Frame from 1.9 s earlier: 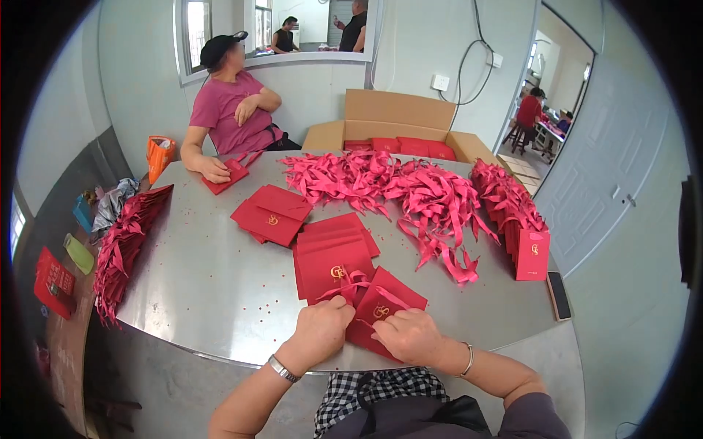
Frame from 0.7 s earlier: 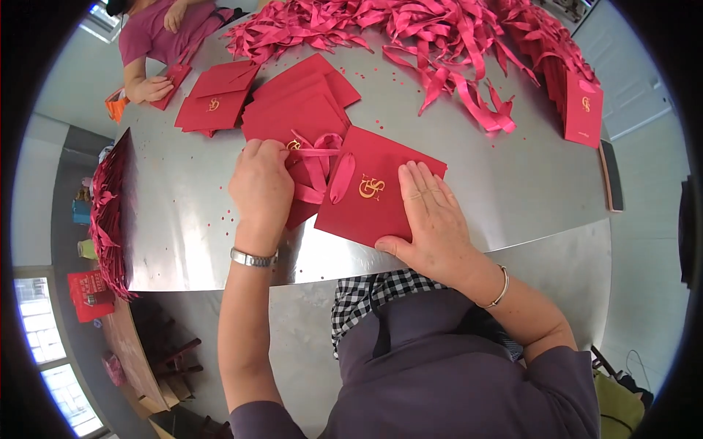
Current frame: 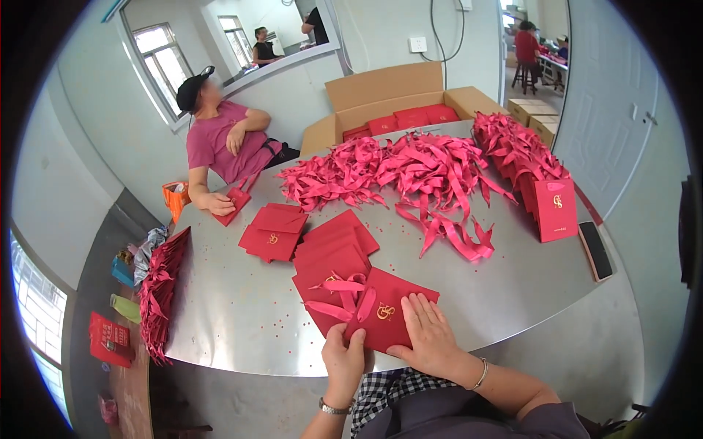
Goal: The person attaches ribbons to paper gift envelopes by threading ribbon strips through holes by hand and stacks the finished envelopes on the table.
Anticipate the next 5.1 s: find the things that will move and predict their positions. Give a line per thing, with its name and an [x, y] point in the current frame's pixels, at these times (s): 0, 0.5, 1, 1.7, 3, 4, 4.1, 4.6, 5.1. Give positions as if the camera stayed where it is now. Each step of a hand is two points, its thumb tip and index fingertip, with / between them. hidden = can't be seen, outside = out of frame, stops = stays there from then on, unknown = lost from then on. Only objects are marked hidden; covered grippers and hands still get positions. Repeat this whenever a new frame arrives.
red paper gift envelope with gold logo: [392, 313] [399, 323] [470, 256] [550, 204] stops
red paper gift envelope with gold logo: [332, 288] [332, 288] [332, 288] [347, 295] [372, 330] [381, 334] [384, 335] [382, 331] [391, 340]
pink ribbon strip: [366, 304] [372, 314] [460, 229] [553, 179] stops
pink ribbon strip: hidden hidden hidden hidden [457, 304] [468, 309] [475, 306] [469, 310] [390, 318]
left hand: [361, 330]/[351, 328] [360, 328]/[353, 316] [333, 320]/[334, 314] [318, 276]/[315, 264] [369, 308]/[364, 298] [373, 311]/[372, 302] [377, 314]/[377, 304] [372, 303]/[379, 296] [339, 315]/[343, 314]
right hand: [390, 350]/[408, 298] [426, 315]/[429, 298] [509, 255]/[511, 242] [553, 216]/[558, 198] [383, 302]/[390, 300] [382, 306]/[392, 307] [383, 306]/[393, 306] [386, 306]/[392, 305] [384, 326]/[393, 310]

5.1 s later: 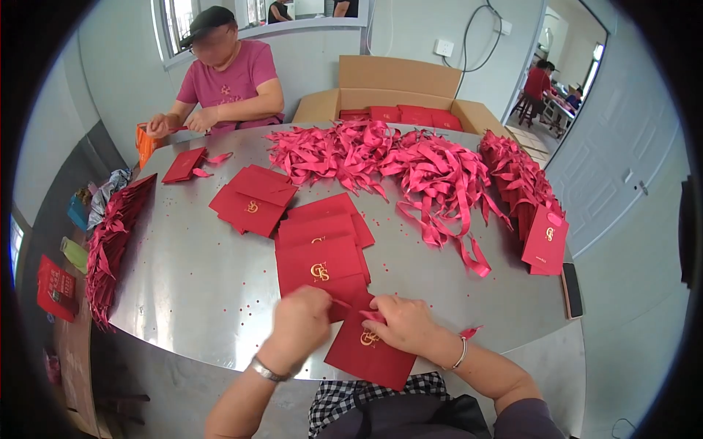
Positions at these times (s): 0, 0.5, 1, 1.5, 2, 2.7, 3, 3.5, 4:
red paper gift envelope with gold logo: [373, 341] [377, 336] [373, 323] [376, 330] [373, 340] [369, 349] [372, 350] [370, 349] [372, 340]
pink ribbon strip: [375, 317] [376, 309] [383, 292] [393, 310] [380, 307] [373, 311] [378, 317] [374, 317] [356, 308]
left hand: [319, 306]/[323, 305] [340, 350]/[331, 336] [327, 325]/[316, 322] [330, 324]/[323, 319] [330, 331]/[328, 321] [329, 336]/[332, 328] [331, 347]/[331, 332] [327, 346]/[331, 338] [324, 340]/[328, 331]
right hand: [366, 324]/[377, 308] [387, 314]/[380, 299] [453, 307]/[441, 298] [429, 371]/[418, 351] [356, 354]/[358, 337] [355, 345]/[356, 337] [353, 346]/[354, 341] [350, 345]/[351, 343] [338, 336]/[342, 329]

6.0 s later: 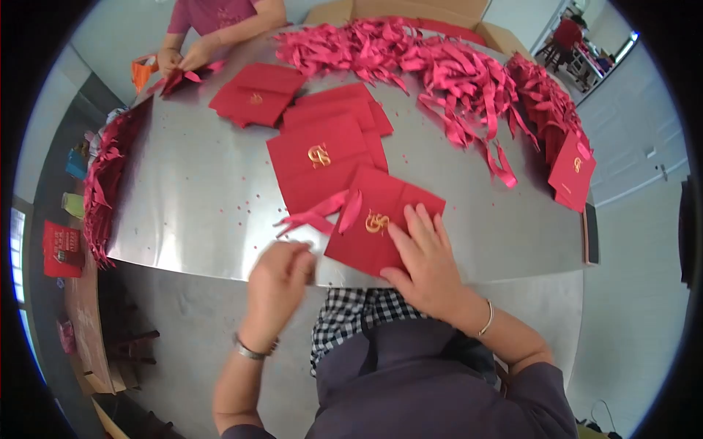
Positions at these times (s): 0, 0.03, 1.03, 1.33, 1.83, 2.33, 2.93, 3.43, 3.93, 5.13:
red paper gift envelope with gold logo: [384, 225] [379, 229] [407, 241] [387, 240] [386, 256] [389, 252] [396, 250] [395, 255] [392, 255] [383, 266]
pink ribbon strip: [350, 211] [345, 214] [378, 170] [376, 178] [384, 179] [381, 182] [385, 191] [381, 196] [378, 192] [379, 199]
pink ribbon strip: hidden hidden hidden hidden [486, 129] [499, 172] [479, 208] [468, 215] [466, 211] [459, 227]
left hand: [307, 258]/[303, 250] [314, 260]/[308, 253] [362, 228]/[351, 201] [348, 220]/[343, 203] [352, 231]/[349, 216] [355, 228]/[355, 213] [375, 234]/[377, 215] [372, 239]/[379, 217] [369, 238]/[375, 216] [343, 220]/[347, 221]
right hand: [386, 274]/[395, 223] [381, 281]/[390, 228] [450, 223]/[436, 215] [430, 223]/[422, 214] [483, 163]/[483, 149] [471, 186]/[479, 174] [408, 227]/[411, 222] [397, 224]/[410, 227] [391, 222]/[401, 222] [382, 239]/[398, 224]

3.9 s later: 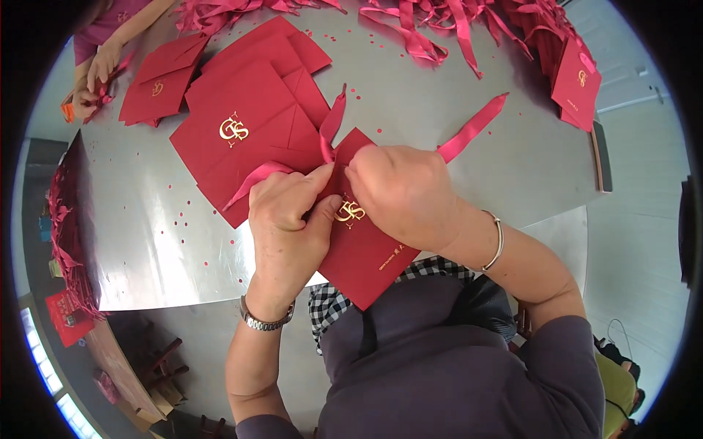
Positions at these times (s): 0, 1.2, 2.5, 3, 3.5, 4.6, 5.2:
red paper gift envelope with gold logo: [367, 217] [359, 231] [369, 205] [359, 198] [359, 203] [363, 208] [364, 202]
pink ribbon strip: [328, 137] [333, 145] [283, 168] [281, 156] [288, 158] [294, 160] [289, 149]
pink ribbon strip: [459, 140] [451, 160] [398, 172] [387, 162] [389, 178] [375, 164] [369, 154]
left hand: [333, 200]/[332, 171] [292, 186]/[298, 186] [310, 207]/[297, 207] [297, 197]/[287, 193] [302, 210]/[290, 200] [307, 210]/[297, 198] [296, 208]/[293, 197]
right hand: [357, 173]/[370, 170] [350, 197]/[367, 171] [410, 201]/[411, 162] [489, 235]/[489, 205] [429, 231]/[412, 225] [336, 222]/[332, 206] [324, 206]/[337, 203]

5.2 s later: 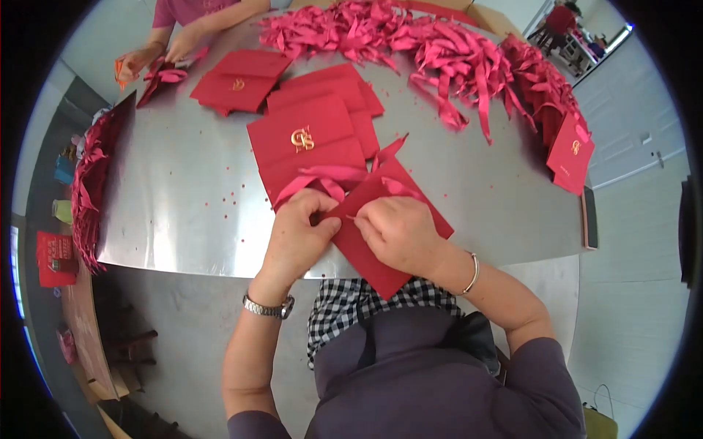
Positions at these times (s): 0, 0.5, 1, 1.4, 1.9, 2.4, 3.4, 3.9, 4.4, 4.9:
red paper gift envelope with gold logo: [389, 227] [385, 235] [385, 230] [380, 226] [376, 232] [371, 224] [378, 212] stops
pink ribbon strip: [341, 173] [342, 178] [340, 174] [338, 172] [339, 173] [329, 180] [318, 177] [316, 182] [329, 179] [320, 169]
pink ribbon strip: [401, 190] [392, 194] [389, 190] [380, 187] [386, 192] [380, 190] [379, 193] [340, 201] [346, 201] [339, 196]
left hand: [333, 222]/[332, 213] [335, 229]/[335, 214] [337, 230]/[336, 214] [332, 229]/[331, 213] [330, 226]/[331, 217] [325, 219]/[337, 211] [316, 221]/[320, 217] [233, 184]/[232, 177] [308, 190]/[311, 172] [295, 167]/[298, 161]
right hand: [358, 223]/[369, 222] [358, 222]/[370, 223] [357, 218]/[368, 220] [351, 217]/[362, 221] [355, 223]/[364, 224] [352, 224]/[367, 229] [373, 247]/[377, 207] [389, 260]/[406, 189] [390, 261]/[396, 207] [386, 258]/[393, 206]

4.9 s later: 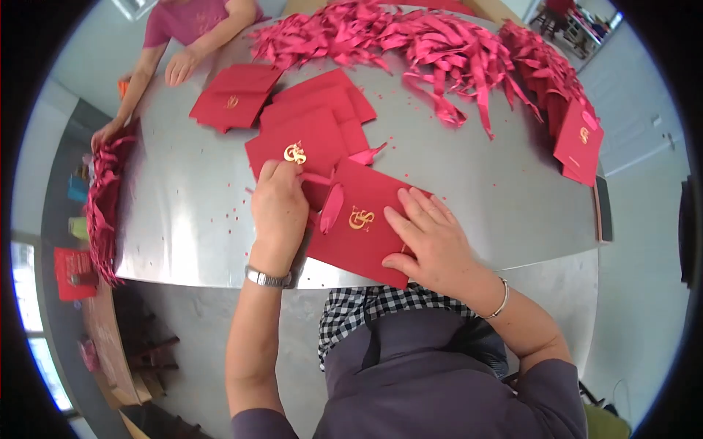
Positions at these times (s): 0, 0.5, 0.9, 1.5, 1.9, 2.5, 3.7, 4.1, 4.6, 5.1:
red paper gift envelope with gold logo: [371, 223] [382, 226] [561, 146] [571, 143] [582, 162] stops
red paper gift envelope with gold logo: [299, 158] [299, 158] [299, 158] [299, 158] [309, 173] [357, 217] [375, 235] [383, 233] stops
pink ribbon strip: [332, 207] [353, 209] [570, 117] [574, 123] [588, 140] stops
pink ribbon strip: hidden hidden hidden hidden [443, 111] [429, 125] [502, 183] [496, 178] [497, 184] [499, 185]
left hand: [292, 180]/[294, 173] [317, 234]/[305, 226] [431, 221]/[416, 186] [295, 207]/[294, 189] [289, 155]/[276, 128] [340, 196]/[328, 174] [366, 207]/[362, 194] [370, 204]/[369, 187] [370, 202]/[369, 189] [372, 197]/[369, 185]
right hand: [387, 263]/[391, 211] [399, 234]/[424, 175] [586, 166]/[588, 157] [549, 154]/[576, 146] [552, 164]/[575, 142] [451, 151]/[455, 147] [416, 167]/[426, 164] [386, 192]/[394, 192] [381, 201]/[385, 194] [387, 195]/[389, 191]

